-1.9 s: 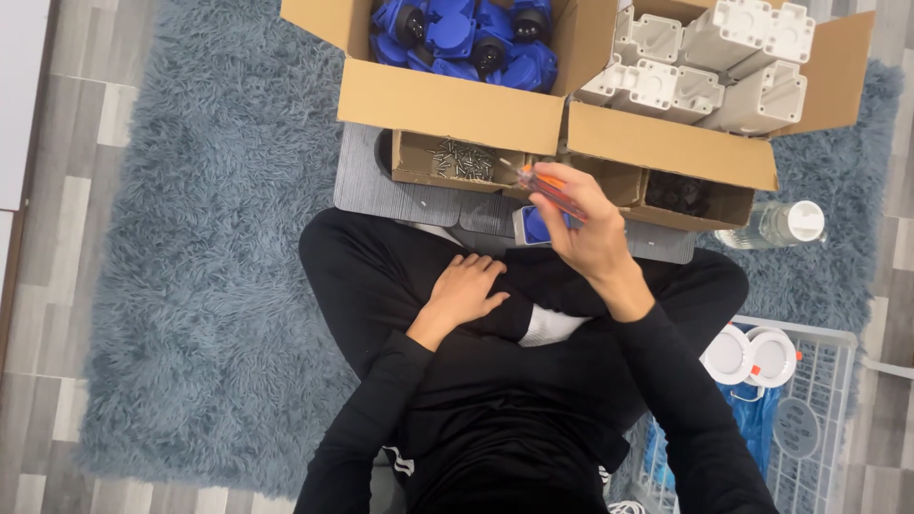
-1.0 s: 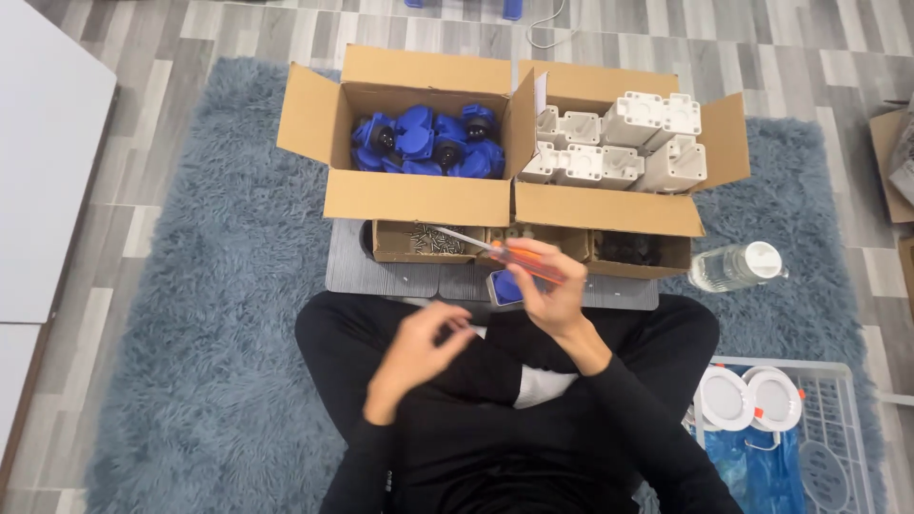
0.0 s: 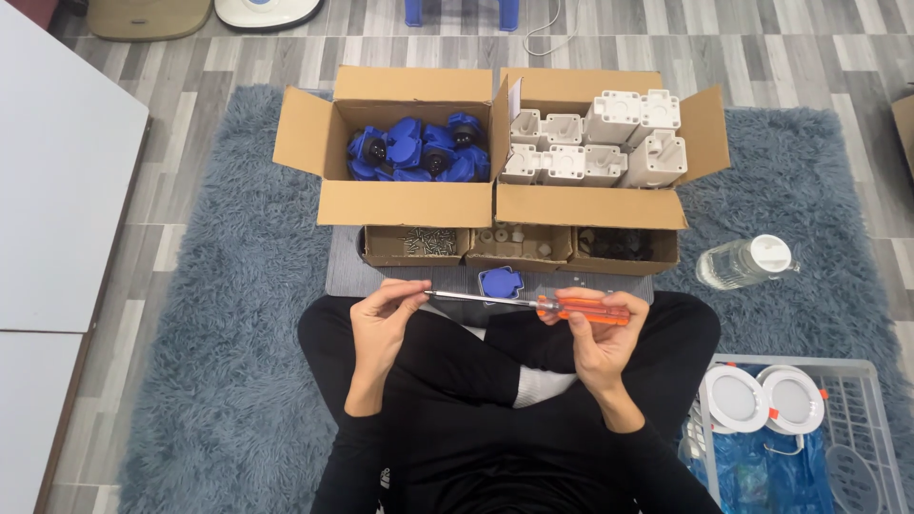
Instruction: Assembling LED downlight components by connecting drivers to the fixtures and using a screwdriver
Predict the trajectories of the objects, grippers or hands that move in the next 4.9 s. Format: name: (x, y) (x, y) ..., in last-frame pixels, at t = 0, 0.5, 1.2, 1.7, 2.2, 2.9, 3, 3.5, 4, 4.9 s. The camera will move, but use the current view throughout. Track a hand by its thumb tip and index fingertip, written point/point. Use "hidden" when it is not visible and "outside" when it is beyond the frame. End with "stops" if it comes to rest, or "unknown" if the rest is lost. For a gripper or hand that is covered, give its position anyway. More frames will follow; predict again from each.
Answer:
orange-handled screwdriver: (543, 304) (551, 301) (564, 291) (608, 282) (609, 254) (570, 239) (566, 237) (528, 231) stops
small metal screw: (427, 293) (430, 291) (451, 296) (486, 314) hidden hidden hidden hidden hidden hidden
left hand: (429, 294)/(424, 285) (429, 292)/(424, 287) (451, 297)/(444, 297) (474, 290)/(470, 275) (526, 307)/(505, 273) (516, 313)/(505, 284) (517, 312)/(506, 284) (521, 310)/(510, 278) stops
right hand: (574, 309)/(607, 301) (587, 307)/(618, 297) (588, 291)/(629, 274) (644, 273)/(696, 234) (631, 248)/(697, 197) (579, 233)/(609, 183) (570, 236)/(597, 183) (515, 236)/(515, 184) (531, 234)/(505, 178) (537, 238)/(514, 179)

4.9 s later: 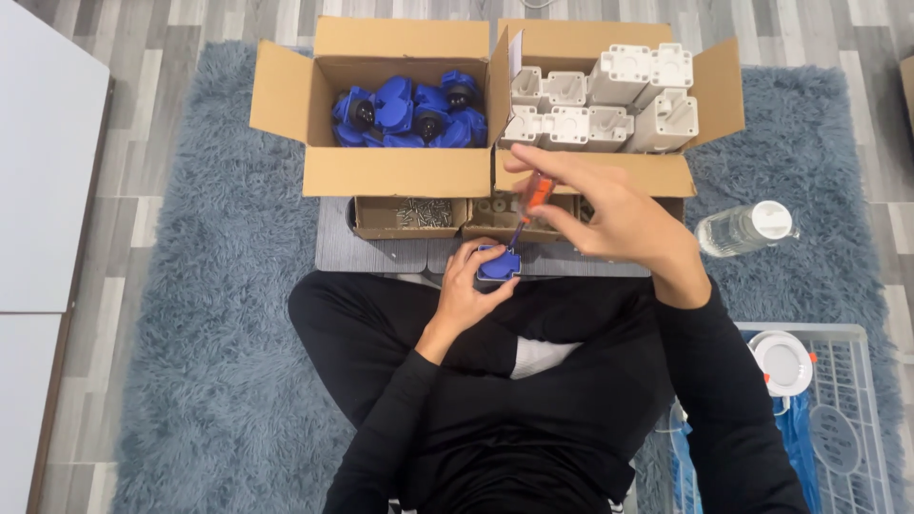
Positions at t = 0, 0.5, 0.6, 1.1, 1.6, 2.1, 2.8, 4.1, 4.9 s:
orange-handled screwdriver: (530, 204) (528, 206) (527, 208) (528, 205) (524, 215) (528, 208) (527, 209) (467, 207) (550, 225)
left hand: (518, 281)/(506, 247) (517, 282)/(505, 247) (517, 281)/(505, 247) (516, 280)/(503, 246) (517, 281)/(505, 246) (517, 281)/(505, 245) (518, 281)/(504, 245) (521, 284)/(496, 247) (519, 289)/(476, 249)
right hand: (538, 210)/(514, 145) (503, 208)/(499, 148) (533, 217)/(503, 153) (497, 202)/(498, 155) (537, 219)/(498, 165) (496, 198)/(504, 159) (502, 191)/(511, 165) (466, 218)/(480, 207) (585, 229)/(612, 222)

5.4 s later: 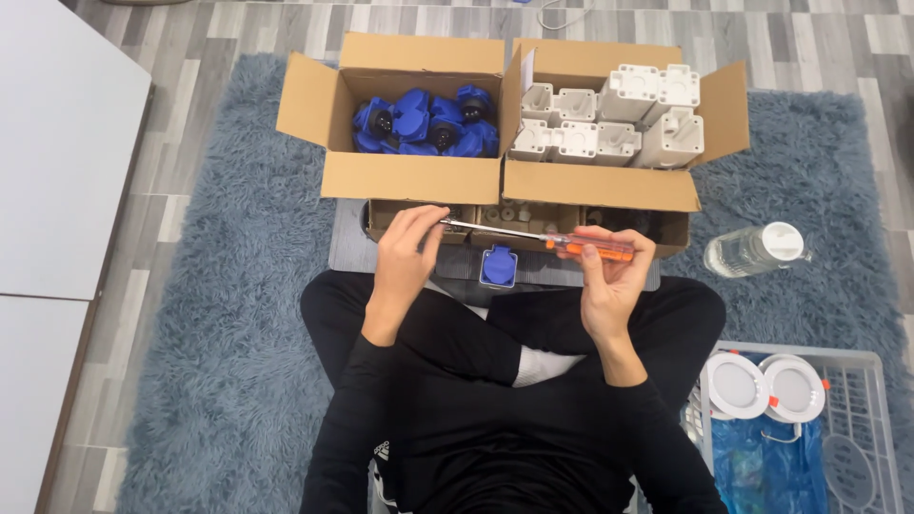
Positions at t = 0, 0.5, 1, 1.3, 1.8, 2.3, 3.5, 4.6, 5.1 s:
orange-handled screwdriver: (550, 240) (560, 240) (569, 243) (587, 236) (569, 223) (539, 227) (516, 221) stops
blue-capped socket with white housing: (498, 267) (498, 267) (498, 267) (498, 267) (490, 277) stops
small metal screw: (444, 221) (450, 224) (462, 242) (475, 247) (501, 257) hidden hidden hidden hidden
left hand: (442, 223)/(449, 210) (449, 224)/(453, 217) (462, 242)/(466, 236) (485, 266)/(487, 257) (508, 306)/(487, 270) (507, 303)/(488, 275) stops
right hand: (588, 244)/(615, 237) (599, 244)/(628, 235) (607, 246)/(640, 233) (615, 228)/(663, 184) (589, 212)/(618, 167) (548, 222)/(559, 172) (502, 225)/(502, 182) (493, 224)/(486, 176) (495, 224)/(496, 190)

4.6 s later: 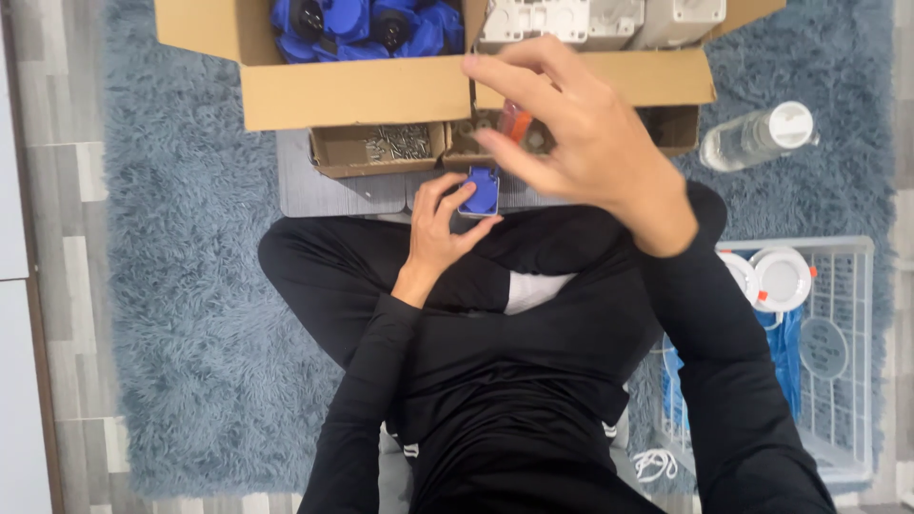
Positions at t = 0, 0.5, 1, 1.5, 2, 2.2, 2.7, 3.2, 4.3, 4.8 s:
orange-handled screwdriver: (511, 128) (513, 131) (513, 144) (509, 128) (504, 138) (468, 142) (443, 133) (455, 134) (545, 169) (552, 172)
left hand: (494, 216)/(471, 183) (497, 215)/(472, 183) (498, 212)/(474, 180) (499, 210)/(477, 179) (498, 213)/(477, 179) (494, 214)/(478, 176) (487, 204)/(469, 162) (488, 206)/(461, 163) (408, 140)/(407, 122) (412, 141)/(414, 133)
right hand: (482, 132)/(469, 62) (485, 132)/(484, 83) (528, 157)/(477, 76) (479, 127)/(489, 60) (528, 122)/(571, 56) (482, 147)/(506, 121) (441, 144)/(456, 134) (454, 143)/(470, 133) (577, 181)/(619, 172) (592, 185)/(633, 175)

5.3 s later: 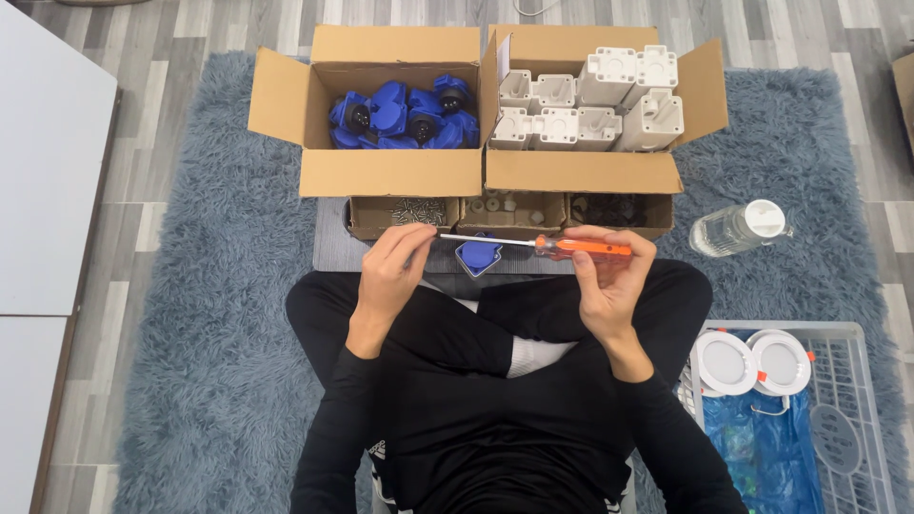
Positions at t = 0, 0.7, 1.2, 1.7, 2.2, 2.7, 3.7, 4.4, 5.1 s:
orange-handled screwdriver: (543, 244) (511, 288) (401, 264) (425, 222) (448, 217) (448, 216) (458, 223) (449, 219) (460, 221)
left hand: (429, 233)/(437, 229) (502, 315)/(498, 277) (421, 270)/(362, 243) (441, 228)/(394, 190) (460, 216)/(469, 195) (457, 214)/(471, 188) (476, 230)/(470, 187) (468, 224)/(464, 184) (478, 238)/(471, 185)
right hand: (575, 249)/(606, 235) (501, 301)/(510, 276) (471, 280)/(480, 255) (463, 273)/(469, 259) stops

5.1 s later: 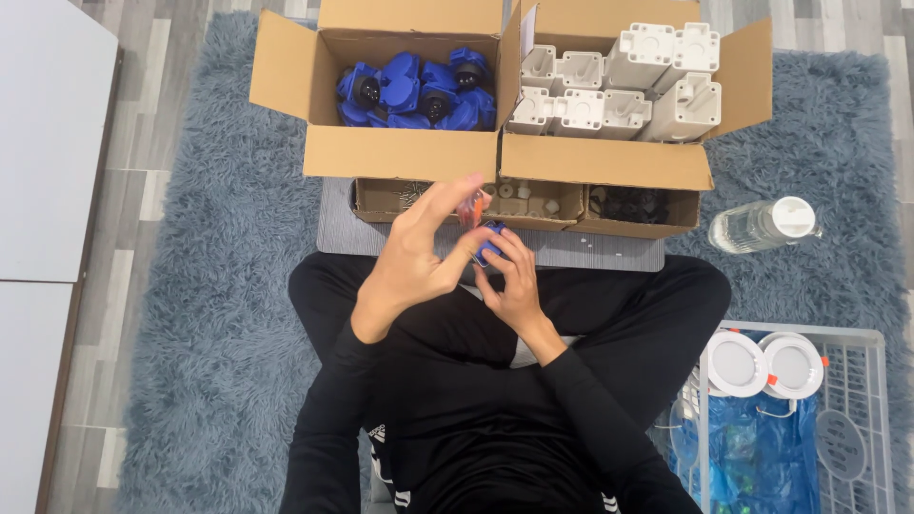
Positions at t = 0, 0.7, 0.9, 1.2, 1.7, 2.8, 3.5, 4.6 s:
orange-handled screwdriver: (473, 213) (347, 189) (347, 193) (359, 192) (345, 198) (394, 287) (397, 279) (418, 248)
left hand: (491, 231)/(486, 175) (355, 192)/(266, 164) (357, 192)/(286, 174) (366, 188)/(315, 174) (351, 196)/(282, 192) (383, 285)/(286, 265) (388, 278)/(295, 250) (428, 253)/(364, 209)
right hand: (474, 263)/(482, 248) (472, 264)/(479, 251) (472, 265)/(479, 251) (470, 265)/(477, 251) (472, 263)/(479, 249) (513, 280)/(506, 270) (499, 297)/(498, 286) (473, 265)/(474, 243)

